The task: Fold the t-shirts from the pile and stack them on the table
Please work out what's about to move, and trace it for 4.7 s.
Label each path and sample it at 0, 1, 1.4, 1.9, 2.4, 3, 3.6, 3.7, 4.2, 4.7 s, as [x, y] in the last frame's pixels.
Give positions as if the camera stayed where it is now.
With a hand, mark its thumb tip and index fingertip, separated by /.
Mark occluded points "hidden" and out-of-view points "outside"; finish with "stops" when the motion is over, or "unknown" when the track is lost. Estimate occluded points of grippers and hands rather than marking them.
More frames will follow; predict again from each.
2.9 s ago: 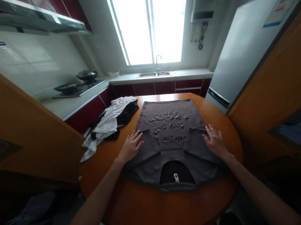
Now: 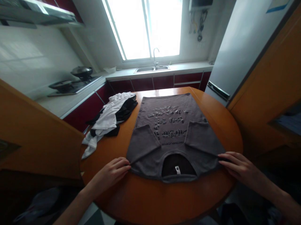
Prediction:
dark grey printed t-shirt: [171, 133] [172, 133] [172, 140] [173, 147] [170, 130] [170, 127] stops
left hand: [126, 170]/[131, 170] [125, 169]/[133, 168] [119, 182]/[127, 184] [113, 181]/[115, 187] [132, 131]/[132, 131] [136, 125]/[135, 125] [135, 124]/[134, 122] [139, 122]/[139, 119] [157, 119]/[156, 120] [167, 128]/[166, 121]
right hand: [227, 167]/[218, 163] [231, 164]/[220, 161] [236, 174]/[228, 173] [243, 167]/[234, 165] [204, 123]/[204, 123] [201, 120]/[201, 120] [200, 118]/[200, 119] [198, 117]/[197, 116] [178, 118]/[179, 118] [172, 125]/[173, 119]

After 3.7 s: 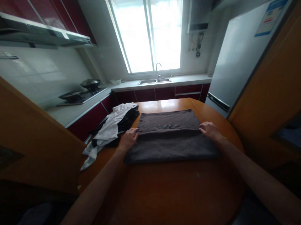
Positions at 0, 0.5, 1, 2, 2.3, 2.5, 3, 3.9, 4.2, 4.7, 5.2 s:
left hand: [140, 133]/[141, 129] [158, 130]/[157, 130] [168, 139]/[167, 132] [171, 144]/[171, 136] [171, 144]/[171, 136] unknown
right hand: [198, 128]/[198, 127] [179, 128]/[180, 129] [172, 136]/[174, 130] [175, 141]/[176, 133] [175, 140]/[177, 133] [186, 134]/[189, 126] [199, 136]/[202, 129] [200, 138]/[201, 132] [199, 139]/[203, 134] [200, 138]/[203, 132] [195, 140]/[196, 135]

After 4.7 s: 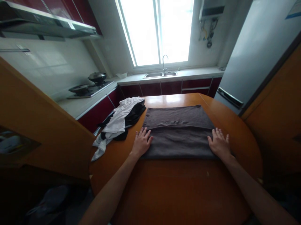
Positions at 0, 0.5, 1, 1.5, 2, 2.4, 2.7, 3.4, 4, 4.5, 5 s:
dark grey printed t-shirt: [178, 133] [178, 133] [178, 133] [178, 133] [178, 133] [178, 135] [179, 135] [183, 162] [197, 216] [180, 156] [178, 150]
left hand: [152, 137]/[151, 131] [158, 144]/[158, 135] [157, 142]/[158, 135] [148, 151]/[150, 142] [136, 159]/[141, 154] [135, 158]/[141, 156] [134, 157]/[141, 155] [117, 184]/[124, 183] [88, 210]/[97, 203] [132, 136]/[132, 133] [139, 132]/[138, 131]
right hand: [209, 136]/[213, 130] [204, 138]/[205, 132] [205, 136]/[206, 130] [216, 145]/[213, 137] [227, 159]/[222, 151] [232, 158]/[225, 154] [231, 157]/[225, 155] [264, 183]/[257, 179] outside [222, 129]/[219, 128] [212, 126]/[210, 126]

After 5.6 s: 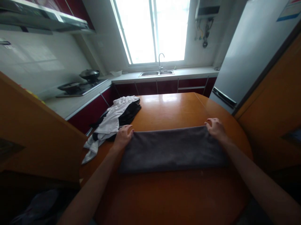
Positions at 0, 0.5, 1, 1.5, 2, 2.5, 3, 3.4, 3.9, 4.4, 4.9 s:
left hand: [136, 130]/[135, 127] [171, 144]/[172, 135] [171, 144]/[171, 134] [171, 144]/[172, 133] [159, 138]/[158, 130] [146, 133]/[144, 127] [142, 131]/[139, 126] [162, 138]/[161, 130] [174, 139]/[174, 130] stops
right hand: [204, 123]/[204, 120] [175, 139]/[176, 130] [182, 133]/[185, 124] [194, 130]/[199, 124] [192, 130]/[196, 124] [188, 133]/[191, 128] [198, 128]/[202, 123] [177, 135]/[178, 127] [179, 135]/[179, 127] [181, 135]/[182, 127] [213, 139]/[218, 134]

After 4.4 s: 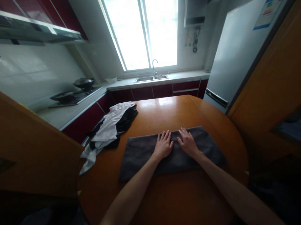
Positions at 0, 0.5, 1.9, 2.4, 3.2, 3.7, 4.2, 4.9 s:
dark grey printed t-shirt: [170, 152] [170, 152] [155, 155] [159, 154] [151, 156] stops
right hand: [179, 137]/[179, 129] [210, 138]/[214, 133] [171, 146]/[167, 140] [191, 152]/[188, 148] [180, 172]/[166, 161] [177, 172]/[164, 164] [172, 173]/[163, 162] [157, 138]/[160, 130]

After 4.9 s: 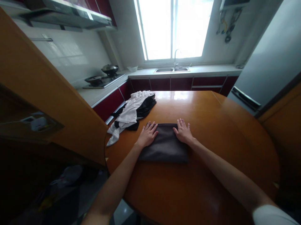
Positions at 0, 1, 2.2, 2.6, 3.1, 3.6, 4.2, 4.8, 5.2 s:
dark grey printed t-shirt: [165, 143] [165, 143] [162, 142] [172, 137] [223, 120] [232, 112] [236, 115] stops
left hand: [158, 132]/[158, 125] [158, 132]/[158, 125] [147, 138]/[144, 139] [161, 134]/[157, 134] [212, 115]/[209, 118] [221, 109]/[217, 111] [186, 111]/[185, 116] [166, 122]/[167, 128] [166, 124]/[168, 129]
right hand: [174, 128]/[177, 121] [172, 130]/[176, 121] [185, 141]/[184, 143] [197, 134]/[196, 136] [243, 117]/[245, 116] [246, 105]/[248, 105] [215, 104]/[220, 102] [186, 115]/[188, 111] [183, 128]/[184, 123]

